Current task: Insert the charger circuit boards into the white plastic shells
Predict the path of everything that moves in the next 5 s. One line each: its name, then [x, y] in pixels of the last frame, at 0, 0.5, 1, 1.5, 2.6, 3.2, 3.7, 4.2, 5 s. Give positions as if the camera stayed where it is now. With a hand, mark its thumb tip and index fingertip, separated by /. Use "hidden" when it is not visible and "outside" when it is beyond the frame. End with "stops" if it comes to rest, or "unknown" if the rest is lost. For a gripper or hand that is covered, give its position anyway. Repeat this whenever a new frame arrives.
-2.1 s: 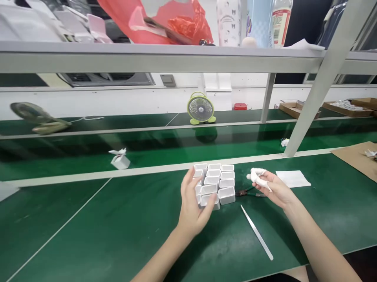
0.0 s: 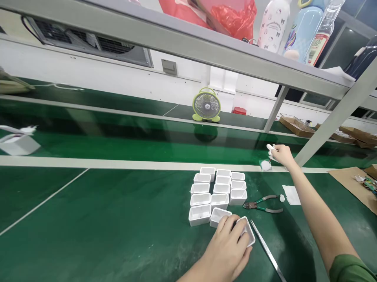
white plastic charger shell: [246, 231] [251, 244] [247, 241] [244, 239] [243, 239] [243, 239] [243, 239] [243, 240] [263, 270]
charger circuit board with white plug: [267, 162] [264, 179] [282, 203] [263, 234] [257, 232] [255, 231] [256, 230] [257, 231] [278, 274]
left hand: [247, 243]/[247, 243] [257, 255]/[253, 224] [259, 267]/[245, 216] [256, 253]/[247, 219] [254, 254]/[246, 220] [256, 256]/[246, 220] [255, 254]/[245, 219] [257, 259]/[246, 221] outside/[268, 244]
right hand: [266, 154]/[270, 157] [265, 183]/[271, 183] [301, 204]/[279, 180] [276, 266]/[267, 214] [269, 253]/[266, 214] [272, 253]/[267, 214] [265, 265]/[263, 212] [268, 261]/[263, 214] outside/[280, 252]

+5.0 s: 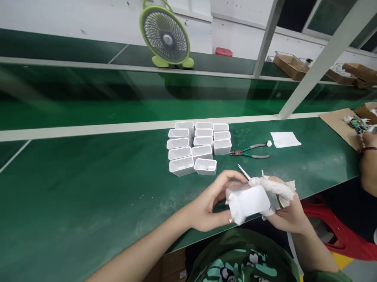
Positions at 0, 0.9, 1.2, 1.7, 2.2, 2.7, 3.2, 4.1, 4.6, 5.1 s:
white plastic charger shell: [242, 200] [244, 194] [247, 195] [248, 197] [246, 195] [268, 202] [261, 201] [248, 197] [250, 209] [247, 203]
charger circuit board with white plug: [250, 203] [244, 189] [244, 189] [245, 196] [244, 193] [295, 201] hidden hidden [246, 212] [241, 219]
left hand: [237, 220]/[246, 181] [237, 193]/[246, 175] [241, 191]/[246, 183] [246, 212]/[249, 199] [247, 206]/[237, 199] [223, 202]/[219, 186] [220, 193]/[218, 186] [242, 235]/[242, 183] [250, 229]/[253, 194] [241, 227]/[246, 210]
right hand: [257, 207]/[257, 186] [256, 205]/[247, 198] [250, 206]/[256, 188] [251, 205]/[252, 188] [253, 205]/[247, 195] [265, 211]/[260, 198] unknown

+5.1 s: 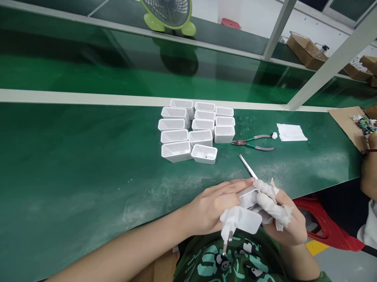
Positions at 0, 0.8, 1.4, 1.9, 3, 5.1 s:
white plastic charger shell: [250, 200] [248, 198] [248, 202] [242, 208] hidden [209, 74]
charger circuit board with white plug: [243, 217] [243, 216] [242, 221] hidden hidden [209, 57]
left hand: [242, 226]/[250, 209] [239, 219]/[242, 215] [241, 221]/[248, 213] [239, 225]/[256, 203] unknown
right hand: [253, 211]/[260, 200] [261, 208]/[258, 194] [259, 214]/[255, 196] [261, 219]/[258, 203] [260, 207]/[261, 185] [231, 176]/[229, 149]

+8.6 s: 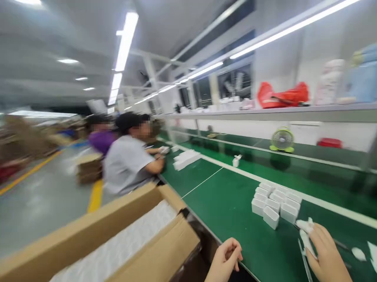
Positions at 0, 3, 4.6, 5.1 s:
white plastic charger shell: [271, 217] [283, 244] [281, 228] [281, 222]
charger circuit board with white plug: hidden [365, 196] [311, 214] [303, 226]
left hand: [241, 241]/[237, 252] [282, 254]/[290, 229] [285, 232]/[284, 216] [284, 235]/[286, 208]
right hand: [308, 244]/[299, 230] outside [316, 223]/[317, 205] unknown

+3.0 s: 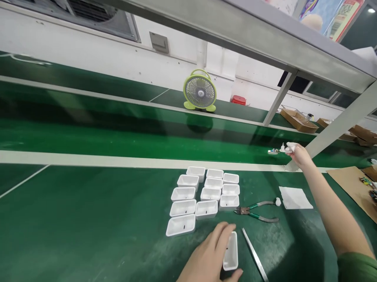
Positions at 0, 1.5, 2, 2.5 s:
white plastic charger shell: [230, 251] [235, 254] [235, 255] outside
charger circuit board with white plug: [276, 151] [277, 224] [272, 252] outside
left hand: [231, 267]/[235, 227] [243, 265]/[235, 233] [245, 279]/[240, 227] [232, 248]/outside
right hand: [286, 143]/[285, 144] [296, 250]/[274, 198] unknown

